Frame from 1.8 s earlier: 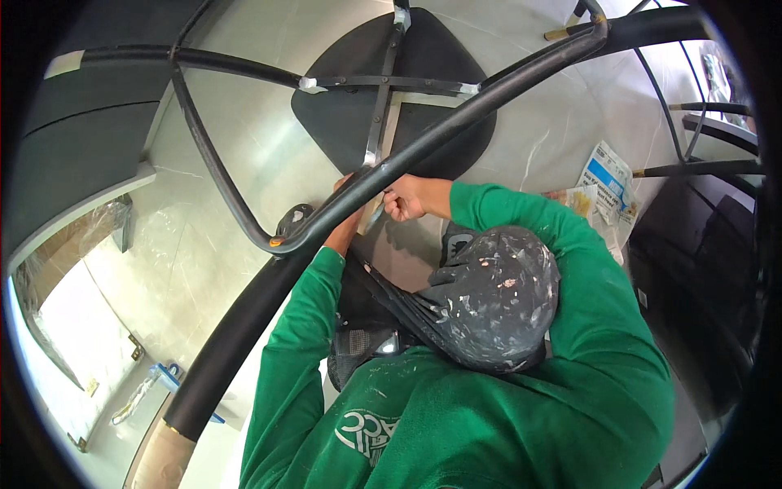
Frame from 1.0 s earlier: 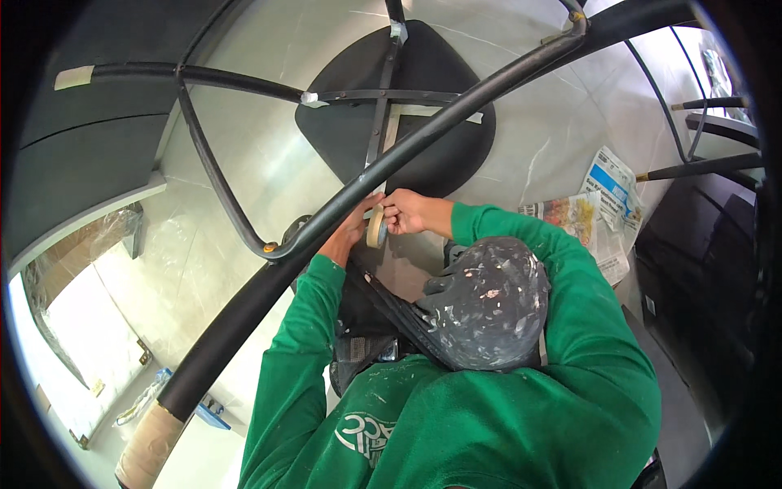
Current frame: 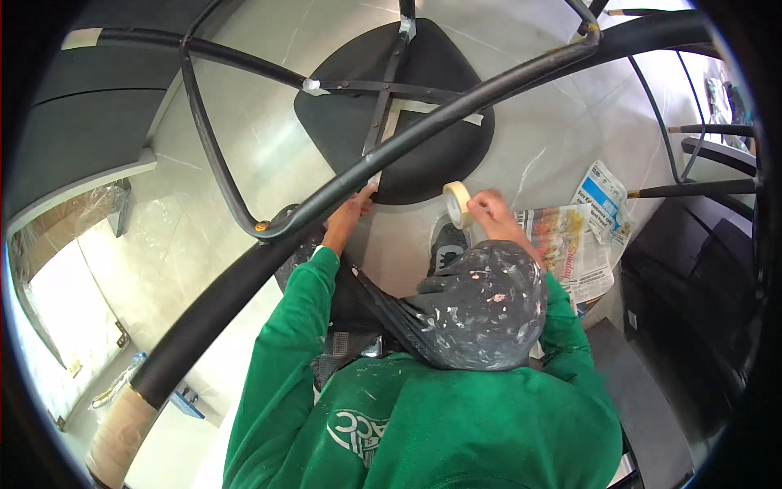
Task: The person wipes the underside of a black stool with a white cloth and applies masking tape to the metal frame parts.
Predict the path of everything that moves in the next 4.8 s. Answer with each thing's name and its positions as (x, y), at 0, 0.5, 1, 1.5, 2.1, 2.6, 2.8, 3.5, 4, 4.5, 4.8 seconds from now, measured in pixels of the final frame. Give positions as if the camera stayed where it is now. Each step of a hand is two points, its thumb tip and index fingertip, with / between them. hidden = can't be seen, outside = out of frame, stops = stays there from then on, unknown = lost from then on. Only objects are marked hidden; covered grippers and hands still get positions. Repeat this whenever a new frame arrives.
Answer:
black stool: (386, 89) (386, 89) (386, 89) (386, 89) (386, 89) (386, 89) (390, 87) (370, 97) (343, 96) (350, 97) (360, 90)
roll of masking tape: (457, 204) (491, 199) (523, 195) stops
left hand: (375, 185)/(368, 203) (403, 196)/(362, 175) (418, 196)/(406, 164) (438, 129)/(406, 103) (453, 140)/(413, 108) (372, 208)/(347, 188) (349, 189)/(324, 170) (224, 122)/(220, 109) (369, 180)/(340, 151) (337, 198)/(339, 187) (323, 190)/(319, 173)
right hand: (469, 207)/(471, 206) (522, 181)/(530, 163) (489, 169)/(501, 136) (469, 161)/(479, 123) (466, 159)/(478, 122) (496, 109)/(517, 85) (505, 70)/(505, 62) (385, 191)/(377, 153) (460, 29)/(468, 15) (478, 92)/(480, 84) (513, 163)/(526, 146)

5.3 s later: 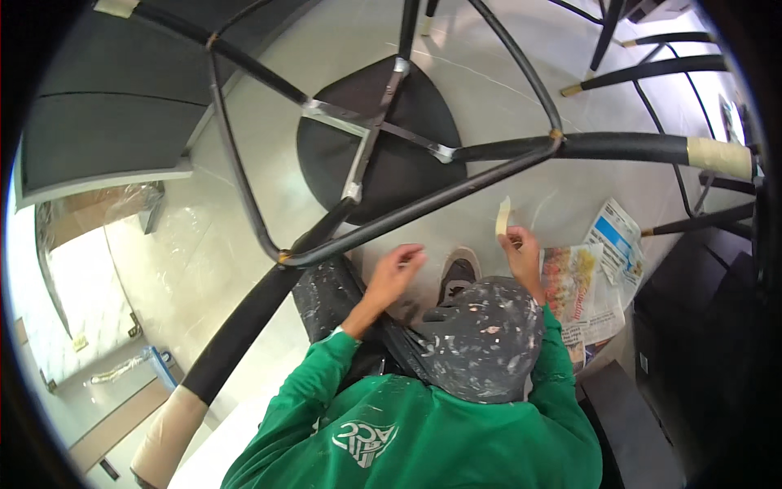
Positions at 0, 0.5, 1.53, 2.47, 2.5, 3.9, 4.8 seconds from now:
roll of masking tape: (503, 220) (386, 217) (368, 273) (357, 256) (357, 256) (362, 256) (360, 248)
left hand: (418, 254)/(417, 245) (392, 231)/(396, 228) (370, 261)/(371, 264) (359, 232)/(355, 235) (359, 232)/(355, 235) (361, 233)/(359, 236) (361, 220)/(359, 221)
right hand: (497, 239)/(500, 233) (416, 197)/(415, 186) (401, 156)/(406, 157) (384, 156)/(390, 147) (386, 159)/(392, 147) (391, 160)/(388, 156) (392, 167)/(385, 148)

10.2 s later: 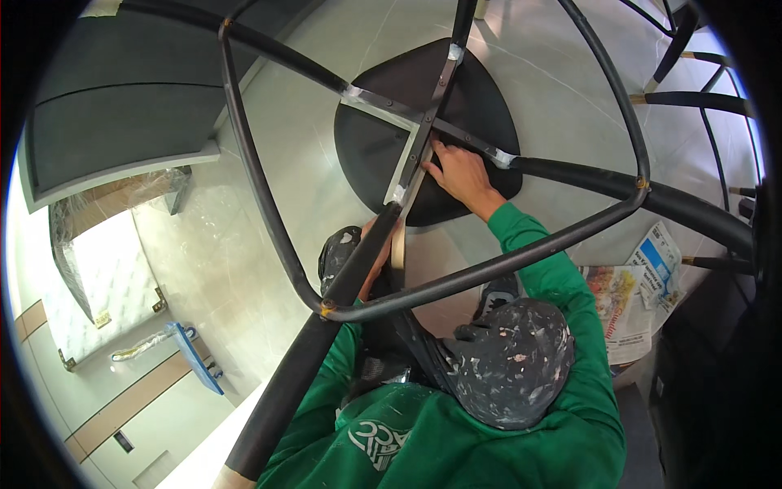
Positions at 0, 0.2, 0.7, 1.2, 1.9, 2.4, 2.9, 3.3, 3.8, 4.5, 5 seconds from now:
roll of masking tape: (397, 249) (396, 249) (399, 246) (400, 246) (393, 252) (399, 240) (387, 248) (388, 250) (408, 249) (447, 278) (477, 290)
strip of masking tape: hidden hidden hidden hidden hidden hidden hidden hidden hidden (428, 199) (503, 234)
left hand: (398, 221)/(395, 218) (399, 218)/(395, 219) (401, 214)/(395, 214) (401, 215)/(394, 211) (389, 212)/(389, 213) (392, 218)/(392, 222) (392, 212)/(392, 217) (393, 213)/(395, 218) (392, 226)/(392, 218) (432, 247)/(432, 243) (501, 241)/(503, 239)
right hand: (426, 165)/(434, 139) (425, 165)/(434, 139) (430, 170)/(437, 143) (430, 172)/(429, 147) (394, 216)/(394, 221) (403, 215)/(397, 221) (395, 222)/(393, 226) (391, 224)/(385, 227) (392, 227)/(391, 235) (442, 249)/(435, 252) (471, 259)/(461, 261)

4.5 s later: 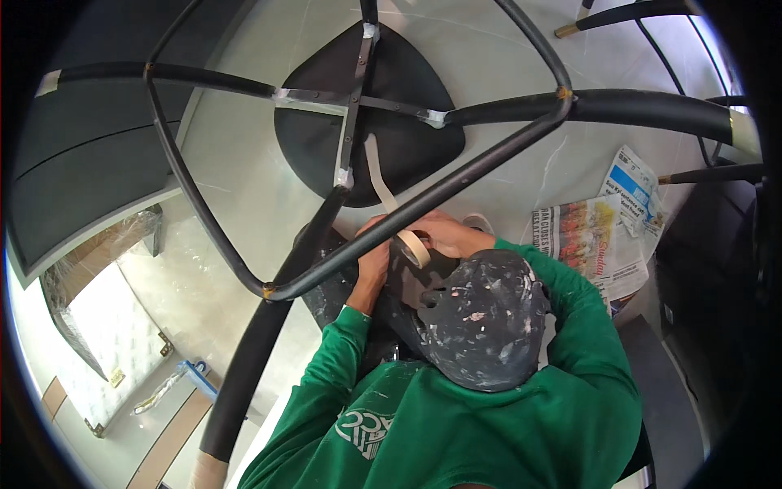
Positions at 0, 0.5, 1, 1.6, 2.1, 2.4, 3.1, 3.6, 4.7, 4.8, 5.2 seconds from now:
roll of masking tape: (412, 248) (443, 253) (488, 230) (541, 200) stops
strip of masking tape: (379, 177) (455, 192) (417, 171) (404, 219) (387, 208) (372, 174) (364, 163) stops
left hand: (393, 222)/(393, 218) (454, 199)/(457, 197) (397, 218)/(397, 222) (397, 233)/(399, 232) (379, 245)/(381, 243) (363, 215)/(369, 226) (358, 197)/(363, 205) (356, 193)/(362, 199) stops
right hand: (404, 222)/(398, 226) (434, 225)/(425, 230) (530, 203)/(528, 189) (450, 182)/(447, 188) (392, 177)/(397, 176) (382, 134)/(388, 133) (369, 124)/(373, 116) (371, 120)/(376, 119) (385, 146)/(374, 130) (384, 148)/(372, 130) (375, 148)/(370, 124)

